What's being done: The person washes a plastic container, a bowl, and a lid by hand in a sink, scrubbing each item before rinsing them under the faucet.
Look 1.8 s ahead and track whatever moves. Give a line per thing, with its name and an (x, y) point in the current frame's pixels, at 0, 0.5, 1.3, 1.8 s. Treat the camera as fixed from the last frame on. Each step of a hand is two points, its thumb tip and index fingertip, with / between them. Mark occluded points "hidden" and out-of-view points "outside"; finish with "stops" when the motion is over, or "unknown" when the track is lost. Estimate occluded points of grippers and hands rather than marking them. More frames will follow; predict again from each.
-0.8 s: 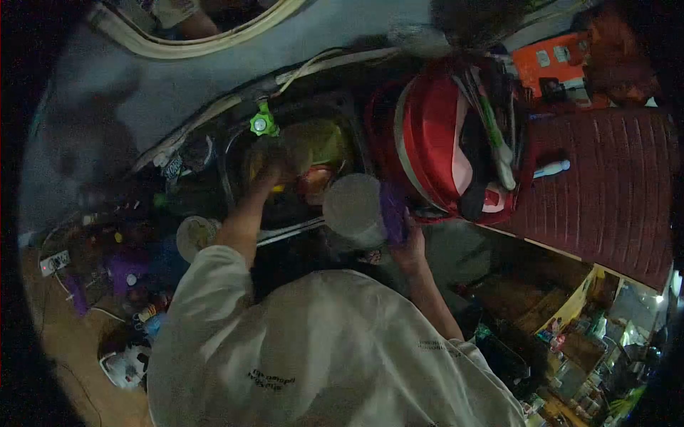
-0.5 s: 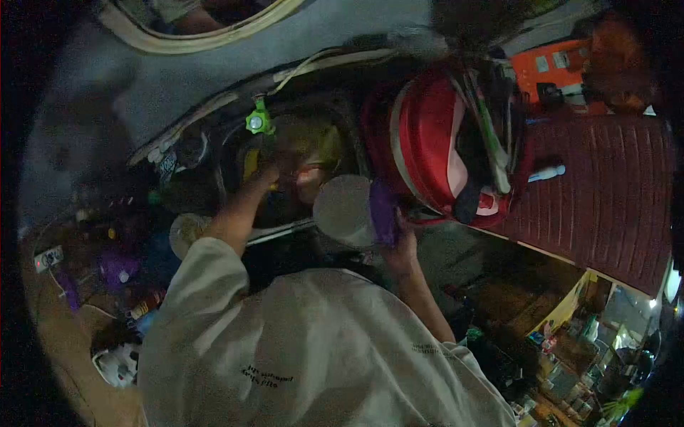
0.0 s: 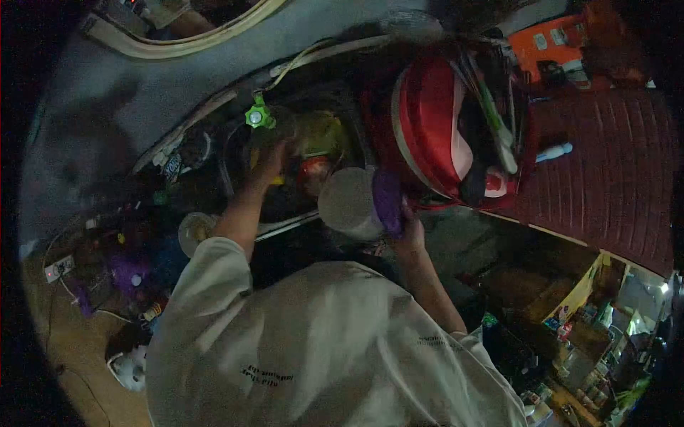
clear plastic container: (273, 133) (286, 142) (272, 147) (232, 161)
translucent white container with purple lid: (361, 203) (359, 210) (348, 206) (298, 175)
left hand: (293, 155)/(291, 148) (283, 153)/(293, 150) (249, 131)/(260, 135) (230, 161)/(225, 157)
right hand: (406, 202)/(392, 195) (406, 205)/(390, 200) (392, 199)/(383, 192) (293, 147)/(300, 135)

